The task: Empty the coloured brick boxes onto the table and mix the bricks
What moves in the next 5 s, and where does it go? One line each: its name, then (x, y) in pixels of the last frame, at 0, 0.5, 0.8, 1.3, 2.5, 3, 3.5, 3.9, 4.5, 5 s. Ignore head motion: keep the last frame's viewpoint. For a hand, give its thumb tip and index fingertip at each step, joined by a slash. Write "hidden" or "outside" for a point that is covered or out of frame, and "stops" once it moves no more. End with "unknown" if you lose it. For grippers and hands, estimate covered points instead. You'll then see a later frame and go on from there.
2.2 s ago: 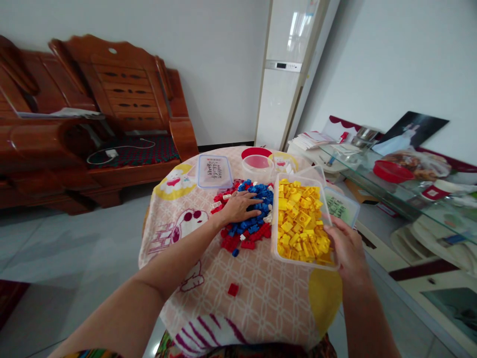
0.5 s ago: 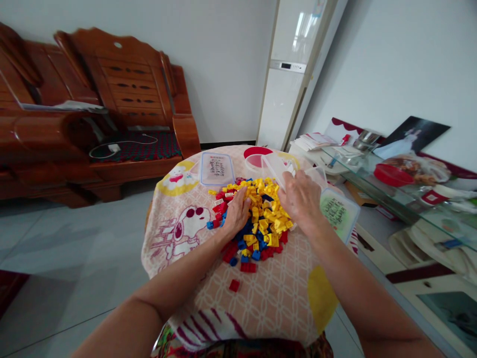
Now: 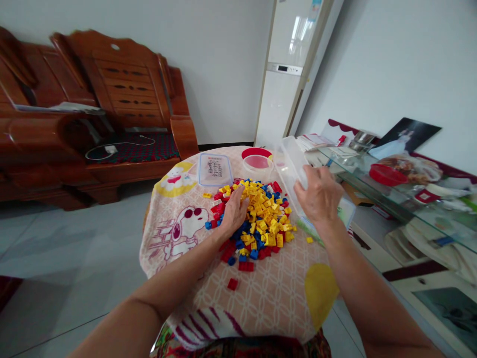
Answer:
large clear plastic box: (300, 184) (360, 255) (350, 300) (336, 285) stops
medium clear plastic box: (342, 215) (342, 215) (342, 215) (342, 215) (313, 200) (257, 192) (254, 189) (262, 205) (281, 177) (282, 179)
blue-rimmed lid with writing: (344, 210) (344, 210) (344, 210) (344, 210) (311, 194) (257, 187) (255, 185) (263, 200) (281, 172) (282, 173)
pile of coloured toy bricks: (253, 219) (250, 218) (249, 212) hidden (253, 234) stops
left hand: (246, 199)/(246, 187) (274, 214)/(280, 207) (307, 253)/(319, 258) unknown
right hand: (301, 181)/(303, 170) (380, 274)/(395, 262) (359, 327)/(373, 322) (330, 318)/(328, 339) (324, 198)/(327, 198) (280, 186)/(287, 192) (271, 191)/(275, 177) (286, 196)/(280, 179) (297, 178)/(299, 171) (292, 182)/(299, 176)

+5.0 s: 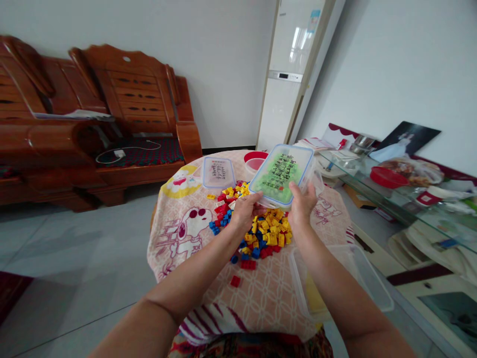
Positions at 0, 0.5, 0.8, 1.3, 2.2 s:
medium clear plastic box: (282, 179) (272, 192) (273, 190) (282, 187) (267, 171)
blue-rimmed lid with writing: (282, 174) (272, 188) (271, 185) (231, 168) (227, 181)
left hand: (265, 191)/(261, 199) (255, 185)/(249, 190) (253, 184)/(249, 186) (209, 172)/(217, 168) (209, 184)/(216, 181)
right hand: (292, 183)/(299, 178) (288, 194)/(292, 187) (301, 187)/(295, 186) (293, 185)/(294, 171) (277, 186)/(267, 173)

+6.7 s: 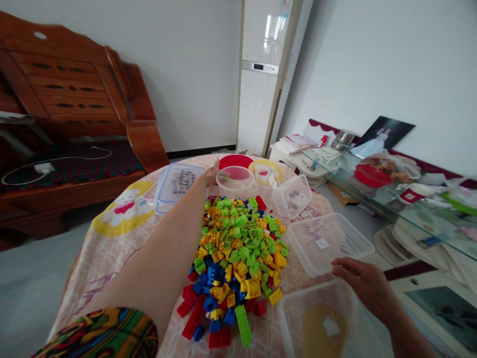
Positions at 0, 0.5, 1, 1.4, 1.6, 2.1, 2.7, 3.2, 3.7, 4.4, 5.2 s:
small clear plastic box: (292, 196) (292, 196) (293, 197) (293, 191) (307, 188) (309, 200) (305, 198) (304, 198) (303, 199) (304, 198) (301, 202)
left hand: (219, 158)/(231, 176) (212, 172)/(211, 181) (181, 193)/(185, 192) (164, 198)/(170, 193) (168, 197)/(173, 192) (175, 199)/(181, 194) (170, 200)/(177, 195) stops
right hand: (334, 266)/(333, 270) (332, 263)/(326, 266) (303, 224)/(301, 224) (292, 204)/(291, 207) (306, 202)/(302, 203) (285, 205)/(287, 202) (272, 190)/(270, 193) (270, 193)/(268, 198) (271, 194)/(269, 198) (293, 207)/(293, 210) (299, 246)/(303, 252)

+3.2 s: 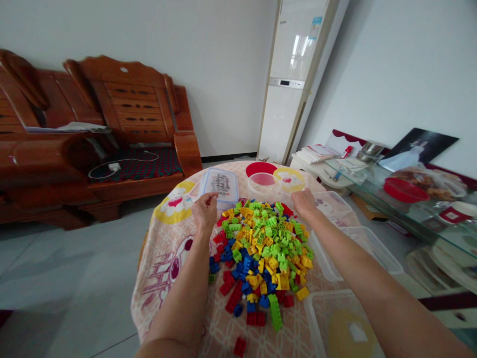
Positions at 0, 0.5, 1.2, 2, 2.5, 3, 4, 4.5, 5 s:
large clear plastic box: (349, 328) (349, 328) (349, 328) (349, 328) (349, 328) (355, 328) (376, 310) stops
left hand: (214, 197)/(218, 194) (214, 198)/(217, 194) (213, 198)/(216, 194) (214, 197)/(218, 194) (212, 197)/(215, 194) (212, 196)/(216, 193) (220, 191)/(223, 187) (220, 199)/(224, 195) (261, 215)/(263, 222)
right hand: (295, 199)/(292, 203) (296, 200)/(293, 204) (317, 214)/(317, 217) (323, 251)/(327, 257) (334, 253)/(330, 247) (408, 311)/(398, 305) (374, 284)/(362, 271) (285, 258)/(289, 237) (251, 241)/(249, 229)

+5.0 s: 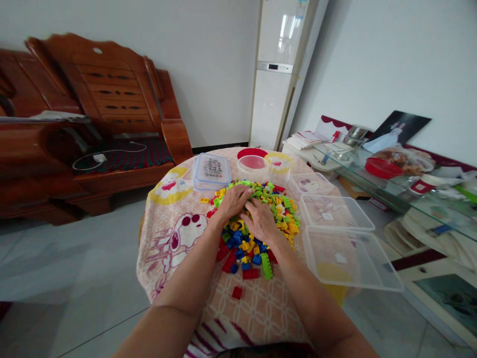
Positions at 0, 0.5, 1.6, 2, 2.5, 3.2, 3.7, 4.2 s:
left hand: (251, 190)/(254, 198) (238, 203)/(238, 206) unknown
right hand: (243, 214)/(241, 205) (265, 222)/(259, 215) (269, 197)/(278, 189) (260, 196)/(262, 188) (280, 187)/(280, 184) (269, 195)/(262, 191) (286, 256)/(286, 231) (275, 255)/(290, 227)

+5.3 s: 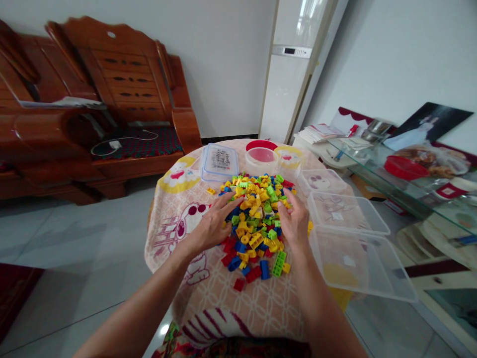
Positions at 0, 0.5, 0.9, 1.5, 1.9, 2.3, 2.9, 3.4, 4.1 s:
pile of coloured toy bricks: (256, 221) (257, 219) (256, 218) (256, 218) (257, 212) stops
left hand: (231, 222)/(245, 197) (253, 246)/(251, 207) (258, 231)/(253, 191) (235, 261)/(227, 213) (247, 235)/(245, 202) (235, 203)/(230, 185) (231, 198)/(229, 190) (225, 197)/(224, 190) (224, 198)/(223, 190)
right hand: (281, 203)/(282, 189) (267, 197)/(271, 191) (260, 209)/(252, 208) (272, 274)/(287, 244) (281, 230)/(279, 207) (289, 215)/(288, 197) (268, 250)/(277, 227) (234, 298)/(237, 260) (309, 251)/(311, 234)

